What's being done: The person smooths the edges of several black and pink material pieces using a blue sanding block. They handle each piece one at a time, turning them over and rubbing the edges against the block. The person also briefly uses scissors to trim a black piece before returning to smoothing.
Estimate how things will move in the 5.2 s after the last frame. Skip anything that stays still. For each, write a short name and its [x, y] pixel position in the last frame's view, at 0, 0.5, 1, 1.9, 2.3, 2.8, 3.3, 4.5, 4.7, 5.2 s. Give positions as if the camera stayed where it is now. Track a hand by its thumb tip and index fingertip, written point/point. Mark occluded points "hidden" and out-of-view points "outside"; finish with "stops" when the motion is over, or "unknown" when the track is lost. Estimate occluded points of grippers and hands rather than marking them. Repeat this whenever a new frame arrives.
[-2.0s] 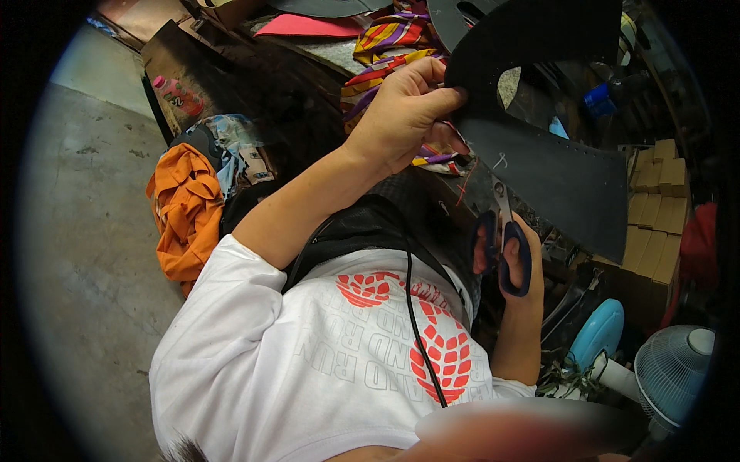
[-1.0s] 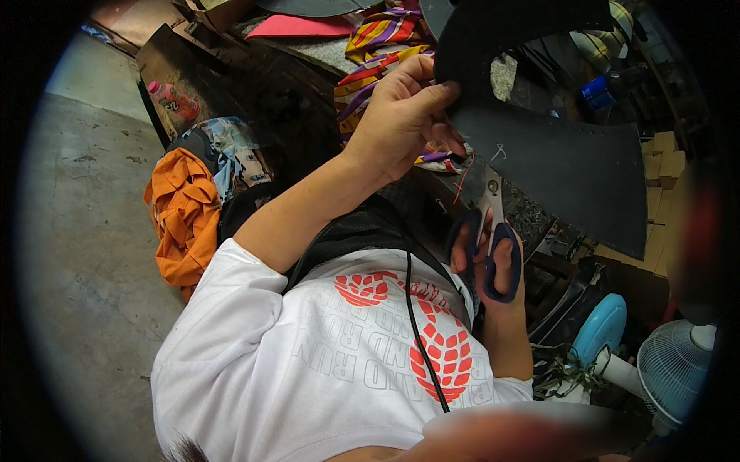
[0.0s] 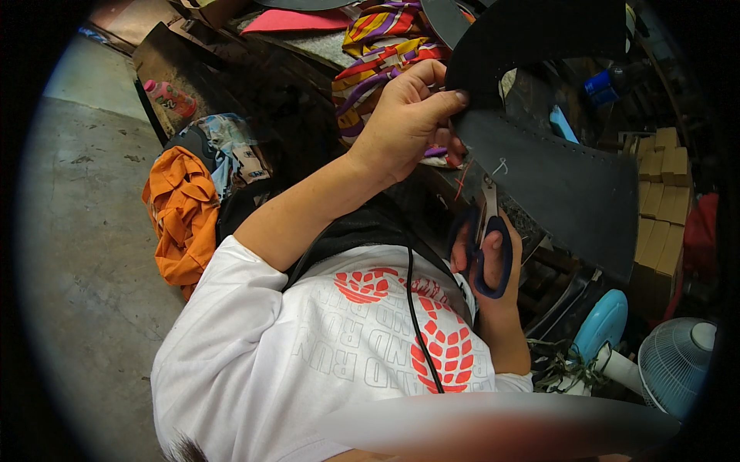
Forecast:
scissors with dark blue handles: [486, 213] [481, 210] [485, 212] [483, 208] [485, 212] [482, 215] [507, 250] [587, 112] stops
blue sanding block: [563, 124] [563, 124] [563, 124] [563, 124] [563, 124] [563, 124] [563, 124] [562, 120] [517, 126] [531, 120]
black and pink U-shaped piece: [483, 106] [484, 104] [481, 101] [482, 95] [482, 95] [481, 97] [473, 88] [442, 54] [459, 50] [480, 79]
left hand: [464, 94]/[460, 86] [466, 96]/[462, 87] [463, 91]/[460, 84] [464, 82]/[462, 65] [462, 84]/[458, 76] [464, 87]/[458, 78] [457, 74]/[456, 64] [444, 79]/[453, 88] [453, 79]/[458, 88] [464, 65]/[471, 61]
right hand: [494, 239]/[462, 221] [498, 237]/[454, 225] [503, 232]/[457, 226] [501, 234]/[455, 222] [495, 232]/[461, 215] [485, 233]/[460, 214] [523, 203]/[509, 197] [545, 132]/[564, 110] [508, 136]/[514, 109] [519, 143]/[525, 118]

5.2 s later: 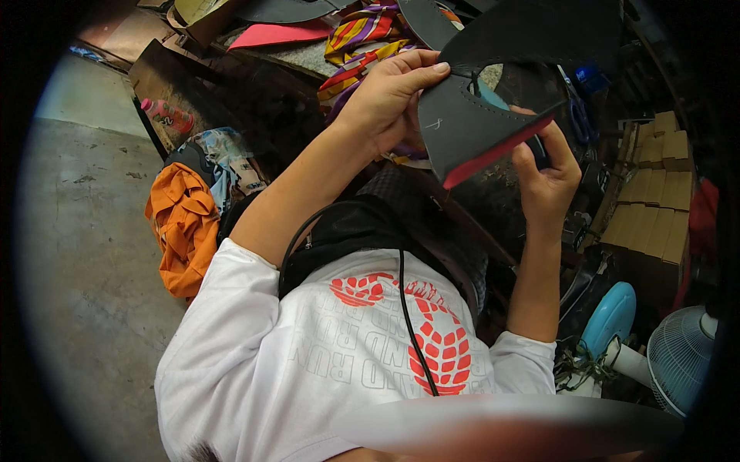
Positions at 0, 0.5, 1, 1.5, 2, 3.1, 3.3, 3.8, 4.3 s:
blue sanding block: [509, 113] [574, 161] [572, 154] [501, 122] [501, 109] [509, 96] [505, 107] [507, 120] [495, 140]
black and pink U-shaped piece: [462, 76] [420, 51] [436, 78] [457, 26] [474, 24] [481, 21] [473, 16] [466, 13] [452, 11]
left hand: [444, 64]/[453, 59] [400, 33]/[413, 28] [422, 105]/[419, 91] [423, 49]/[431, 50] [436, 52]/[444, 53] [443, 48]/[453, 48] [437, 41]/[445, 40] [433, 34]/[444, 34] [424, 29]/[430, 25]
right hand: [507, 139]/[511, 112] [574, 166]/[577, 149] [574, 155]/[574, 139] [507, 137]/[508, 116] [508, 111]/[509, 94] [510, 123]/[520, 95] [510, 127]/[520, 97] [515, 142]/[521, 113] [501, 174]/[503, 137]

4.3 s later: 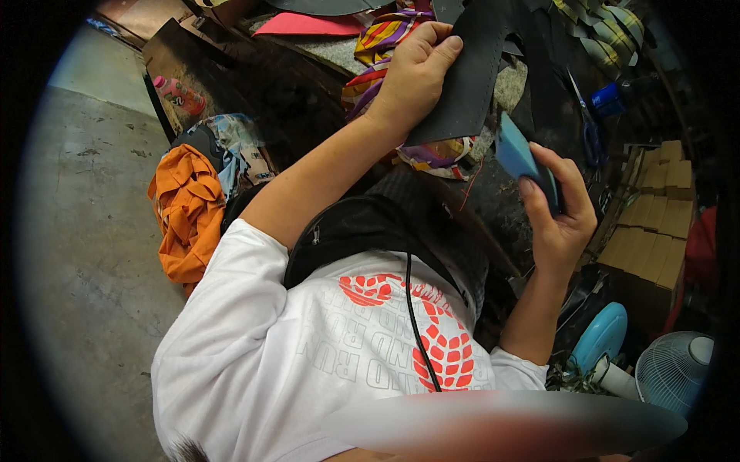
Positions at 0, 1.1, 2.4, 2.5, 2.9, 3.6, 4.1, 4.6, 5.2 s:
blue sanding block: [524, 159] [613, 158] [576, 153] [580, 163] [597, 190] [587, 172] [576, 143] [575, 148] [578, 134]
black and pink U-shaped piece: [486, 25] [418, 36] outside outside outside stops
black and pink U-shaped piece: [459, 0] [459, 0] [459, 0] [459, 0] [467, 30] [473, 80] [444, 170] [441, 167] [429, 164]
left hand: [458, 39]/[463, 36] outside [330, 11]/[336, 2] [339, 9]/outside outside [490, 8]/outside [495, 107]/[500, 107] [488, 105]/[498, 105] [488, 99]/[495, 108]
right hand: [518, 190]/[525, 155] [615, 161]/[635, 163] [593, 145]/[600, 132] [597, 154]/[603, 140] [604, 184]/[613, 166] [589, 179]/[593, 167] [578, 151]/[583, 136] [569, 164]/[579, 147] [567, 134]/[583, 126]

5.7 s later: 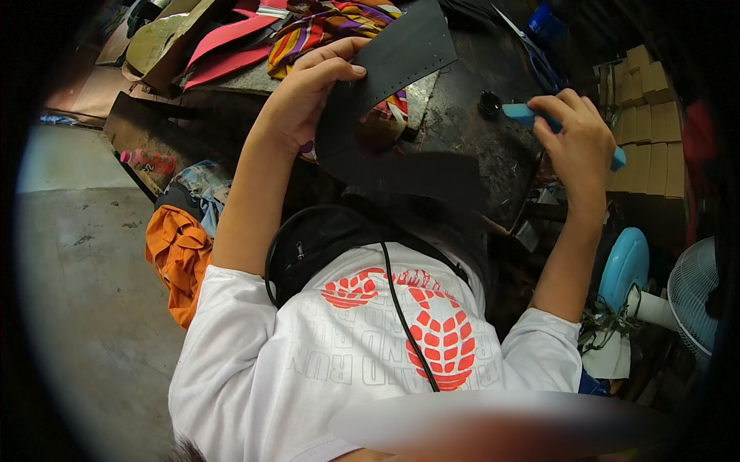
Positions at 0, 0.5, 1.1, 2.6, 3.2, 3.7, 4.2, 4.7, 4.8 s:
blue sanding block: [543, 119] [539, 114] [511, 69] [470, 91] [454, 107] [539, 85] [530, 79] [529, 90] [546, 107]
black and pink U-shaped piece: [338, 144] [343, 149] [375, 147] [398, 140] [400, 124] [392, 126] [390, 124] [372, 111] [348, 78]
left hand: [360, 68]/[384, 47] [372, 56]/[386, 51] [400, 59]/[405, 70] [428, 46]/[428, 64] [427, 29]/[448, 38] [421, 34]/[431, 36] [417, 35]/[420, 32] [402, 12]/[411, 12] outside
right hand: [542, 117]/[537, 102] [530, 109]/[528, 96] [507, 79]/[519, 67] [479, 113]/[480, 94] [461, 132]/[459, 105] [547, 83]/[554, 72] [571, 61]/[583, 58] [564, 75]/[570, 72] [580, 81]/[583, 77]

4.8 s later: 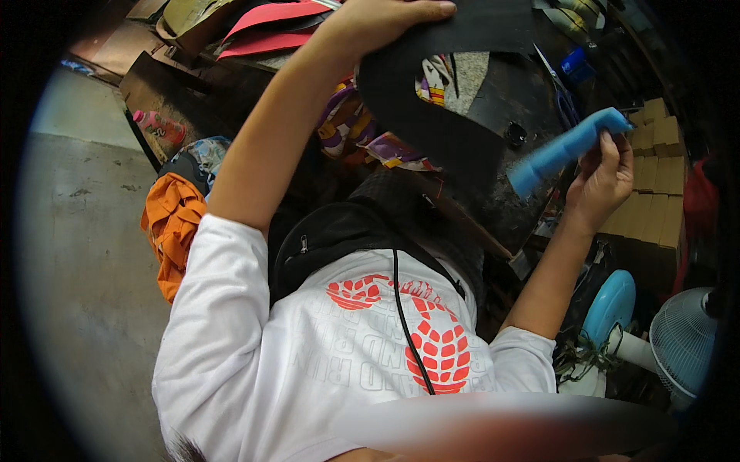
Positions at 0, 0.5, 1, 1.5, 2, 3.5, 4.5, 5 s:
blue sanding block: [567, 147] [544, 138] [485, 106] [470, 91] [480, 94] [486, 103] [537, 89] [482, 95]
black and pink U-shaped piece: [388, 83] [387, 56] [411, 33] [446, 48] [443, 33] [433, 12] [436, 18] [417, 15]
left hand: [444, 11]/[445, 9] [391, 69]/[356, 67] [390, 36]/[404, 38] [426, 44]/[429, 38] [427, 26]/[430, 22] [419, 24]/[421, 19] [424, 34]/[423, 21] [397, 27]/[407, 22]
right hand: [602, 129]/[605, 126] [576, 123]/[573, 109] [490, 107]/[490, 91] [475, 100]/[475, 88] [480, 101]/[481, 84] [485, 112]/[482, 85] [566, 64]/[564, 46] [498, 56]/[508, 51]

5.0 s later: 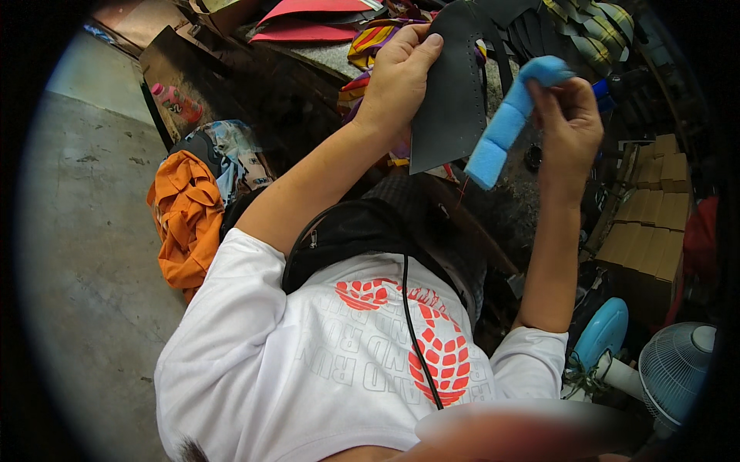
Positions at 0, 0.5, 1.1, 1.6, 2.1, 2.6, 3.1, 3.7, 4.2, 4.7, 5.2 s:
blue sanding block: [512, 115] [557, 144] [513, 148] [494, 164] [547, 122] [559, 148] [557, 153] [559, 156] [556, 152] [552, 151] [550, 141]
black and pink U-shaped piece: [460, 29] [457, 38] [465, 36] [458, 34] [460, 35] [439, 15] [442, 113] outside outside stops
left hand: [440, 37]/[449, 34] [455, 67]/[458, 51] [480, 79]/[476, 64] [475, 74]/[472, 62] [472, 84]/[471, 69] [434, 5]/outside [385, 135]/[426, 124] unknown
right hand: [532, 81]/[542, 77] [573, 118]/[576, 105] [507, 156]/[516, 137] [499, 170]/[504, 151] [540, 127]/[552, 114] [560, 145]/[576, 137] [565, 145]/[574, 135] [568, 144]/[575, 135] [562, 141]/[572, 133] [558, 142]/[569, 131] [550, 139]/[562, 128]

